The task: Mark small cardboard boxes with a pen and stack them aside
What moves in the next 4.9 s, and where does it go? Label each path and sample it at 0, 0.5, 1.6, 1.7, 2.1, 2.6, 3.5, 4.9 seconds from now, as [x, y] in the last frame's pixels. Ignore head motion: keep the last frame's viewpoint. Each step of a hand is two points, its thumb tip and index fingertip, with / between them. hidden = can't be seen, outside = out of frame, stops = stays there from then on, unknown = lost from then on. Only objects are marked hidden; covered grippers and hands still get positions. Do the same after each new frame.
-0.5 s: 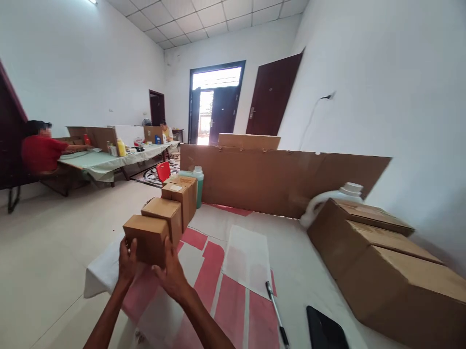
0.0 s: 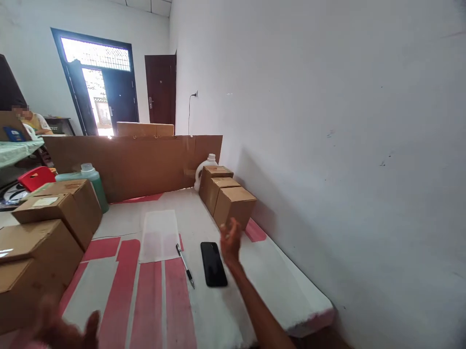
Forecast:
cube-shaped cardboard box with black corner mark: [234, 208] [234, 208] [133, 235] [131, 235] [145, 240] [136, 268] [127, 289] [132, 294]
black and white pen: [185, 265] [185, 265] [185, 265] [185, 265] [185, 265] [185, 265] hidden [195, 243]
left hand: [118, 299]/[75, 282] [216, 213]/[205, 208] [135, 282]/[124, 255] [142, 282]/[129, 252] [153, 267]/[136, 230] [122, 253]/[122, 232] [112, 267]/[113, 253] [130, 285]/[124, 256]
right hand: [222, 224]/[226, 218] [252, 224]/[244, 220] [166, 237]/[160, 238] [168, 235]/[161, 240] [178, 233]/[171, 232] [163, 270]/[165, 292] [172, 252]/[175, 252] [171, 238]/[171, 240]

